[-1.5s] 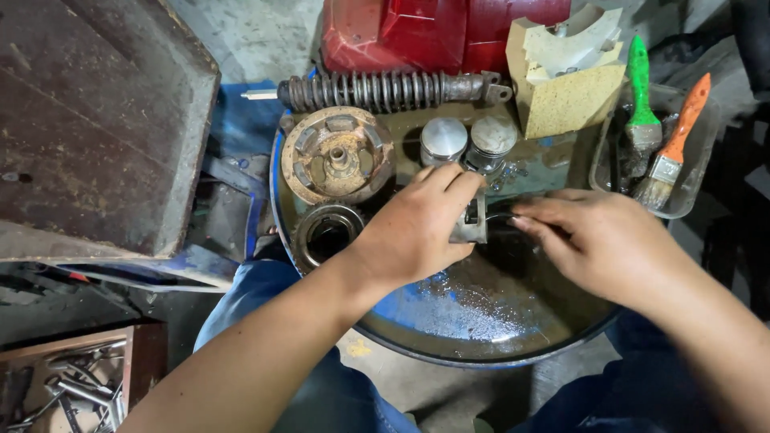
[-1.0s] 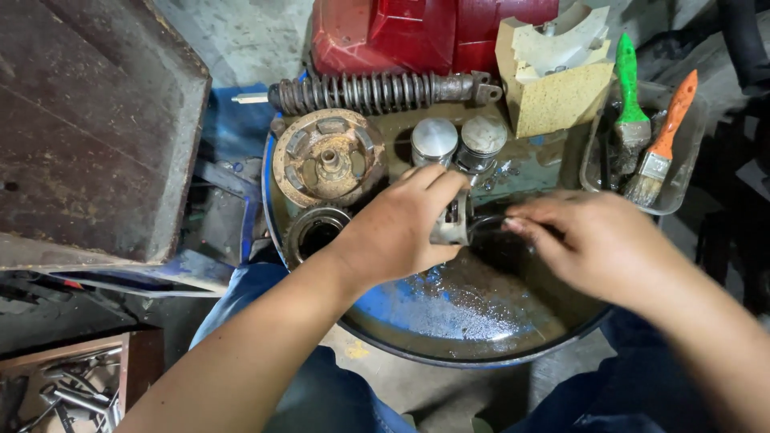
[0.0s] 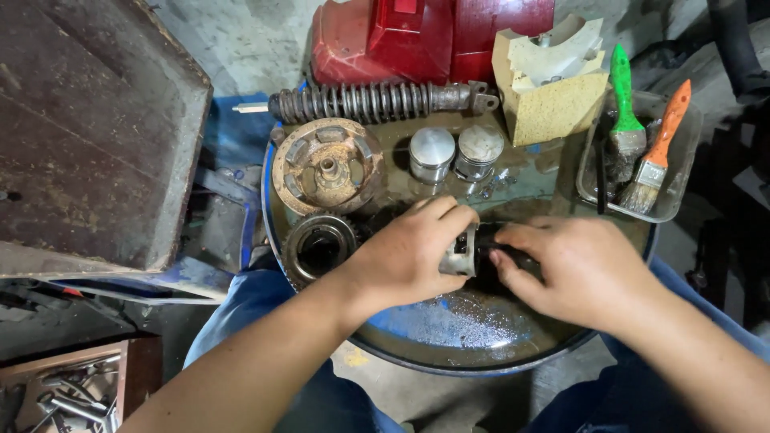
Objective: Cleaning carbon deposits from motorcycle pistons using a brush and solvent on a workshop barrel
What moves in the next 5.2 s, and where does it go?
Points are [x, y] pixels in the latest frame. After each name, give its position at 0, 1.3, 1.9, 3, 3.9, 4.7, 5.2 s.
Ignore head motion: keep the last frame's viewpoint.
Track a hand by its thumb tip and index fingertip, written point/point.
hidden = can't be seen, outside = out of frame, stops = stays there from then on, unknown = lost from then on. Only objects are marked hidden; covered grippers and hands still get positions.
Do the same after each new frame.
dirty piston with skirt ports: [460, 251] [457, 230] [465, 237] [461, 235] [461, 239] [465, 229] [481, 226]
thin black cleaning brush: [498, 249] [509, 225] [503, 234] [506, 227] [500, 239] [502, 226] [525, 217]
left hand: [463, 278]/[472, 232] [464, 263]/[470, 203] [473, 267]/[478, 209] [472, 263]/[473, 214] [470, 271]/[470, 210] [475, 259]/[477, 199] [491, 256]/[490, 193]
right hand: [497, 260]/[498, 244] [537, 236]/[545, 232] [507, 254]/[524, 239] [518, 233]/[545, 246] [499, 255]/[517, 247] [511, 238]/[526, 240] [542, 210]/[573, 235]

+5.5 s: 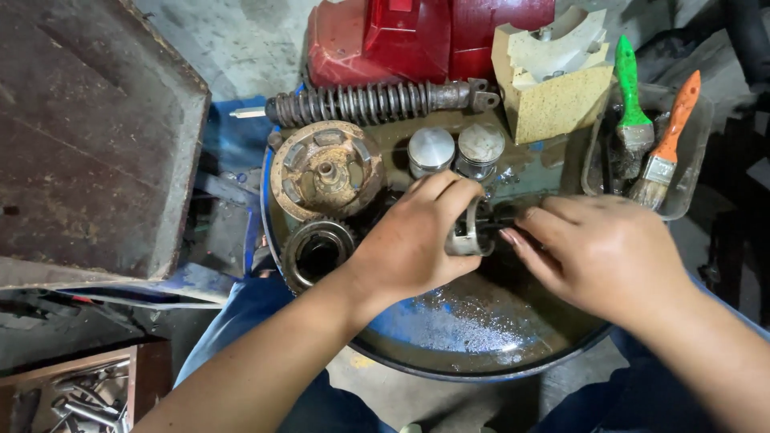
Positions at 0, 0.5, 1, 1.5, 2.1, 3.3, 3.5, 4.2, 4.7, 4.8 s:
dirty piston with skirt ports: [468, 229] [455, 242] [455, 237] [460, 239] [455, 232] [453, 232] [456, 235] [455, 230] [448, 226] [451, 234]
thin black cleaning brush: [505, 224] [503, 232] [503, 230] [496, 238] [509, 222] [508, 224] [502, 237] [507, 225] [495, 223] [484, 230]
left hand: [476, 258]/[482, 197] [461, 279]/[471, 208] [458, 268]/[474, 207] [469, 269]/[482, 203] [459, 258]/[474, 197] [457, 261]/[471, 197] [465, 264]/[478, 201] [461, 261]/[476, 197] [452, 257]/[468, 190] [460, 262]/[472, 196]
right hand: [510, 234]/[543, 241] [512, 240]/[532, 235] [518, 238]/[545, 242] [501, 251]/[527, 249] [529, 226]/[576, 251] [517, 246]/[546, 243] [499, 260]/[526, 239] [519, 257]/[542, 227] [515, 227]/[528, 220] [491, 236]/[511, 234]

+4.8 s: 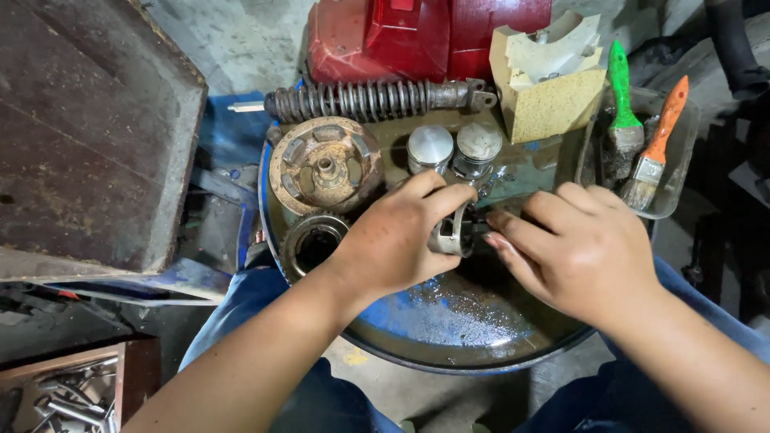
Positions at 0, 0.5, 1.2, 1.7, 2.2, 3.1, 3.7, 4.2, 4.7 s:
thin black cleaning brush: [482, 227] [484, 224] [489, 218] [482, 225] [488, 217] [489, 220] [501, 212] [491, 227] [490, 232]
left hand: [458, 259]/[471, 194] [456, 259]/[470, 194] [450, 251]/[464, 184] [462, 258]/[470, 191] [460, 255]/[473, 187] [464, 267]/[466, 193] [472, 260]/[459, 178] [470, 274]/[471, 199] [479, 277]/[469, 202]
right hand: [490, 233]/[509, 232] [489, 231]/[524, 236] [495, 223]/[533, 218] [491, 231]/[511, 224] [503, 215]/[519, 209] [497, 229]/[519, 219] [518, 205]/[532, 198] [497, 235]/[526, 235] [495, 245]/[512, 231]

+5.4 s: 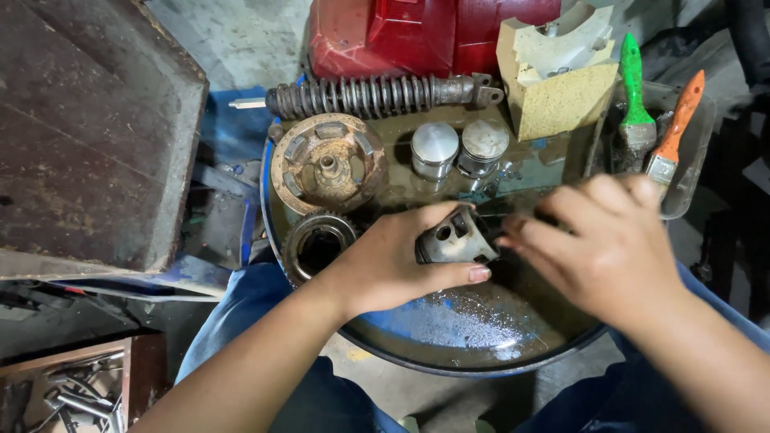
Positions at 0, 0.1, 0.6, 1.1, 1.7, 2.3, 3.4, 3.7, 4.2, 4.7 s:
dirty piston with skirt ports: [456, 239] [455, 243] [458, 240] [459, 239] [459, 245] [462, 242] [459, 249] [464, 253] [465, 252] [460, 243]
thin black cleaning brush: [496, 231] [491, 233] [502, 227] [507, 219] [496, 241] [513, 223] [502, 232] [497, 241] [497, 237] [505, 217]
left hand: [486, 276]/[486, 221] [484, 281]/[488, 231] [482, 275]/[487, 234] [481, 268]/[487, 220] [485, 278]/[490, 237] [482, 269]/[492, 226] [486, 290]/[486, 228] [490, 297]/[480, 214] [490, 295]/[476, 208] [486, 281]/[471, 202]
right hand: [501, 241]/[527, 231] [497, 244]/[516, 231] [511, 233]/[537, 222] [523, 219]/[540, 205] [504, 241]/[514, 234] [527, 223]/[549, 210] [514, 247]/[529, 227] [500, 245]/[513, 236] [502, 250]/[520, 234] [523, 232]/[551, 219]

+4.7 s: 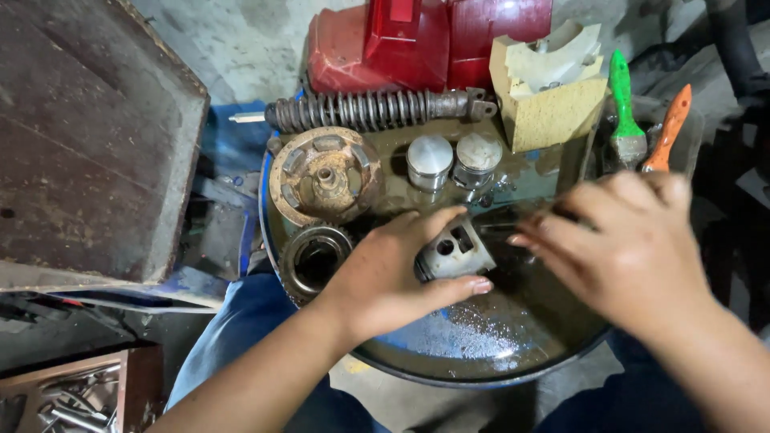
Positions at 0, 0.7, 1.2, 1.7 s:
thin black cleaning brush: [499, 226] [504, 230] [513, 222] [493, 244]
left hand: [481, 288]/[465, 211] [492, 291]/[469, 207] [493, 286]/[468, 195] [490, 295]/[469, 203]
right hand: [517, 241]/[545, 227] [520, 240]/[537, 225] [532, 234]/[547, 213] [498, 252]/[508, 244]

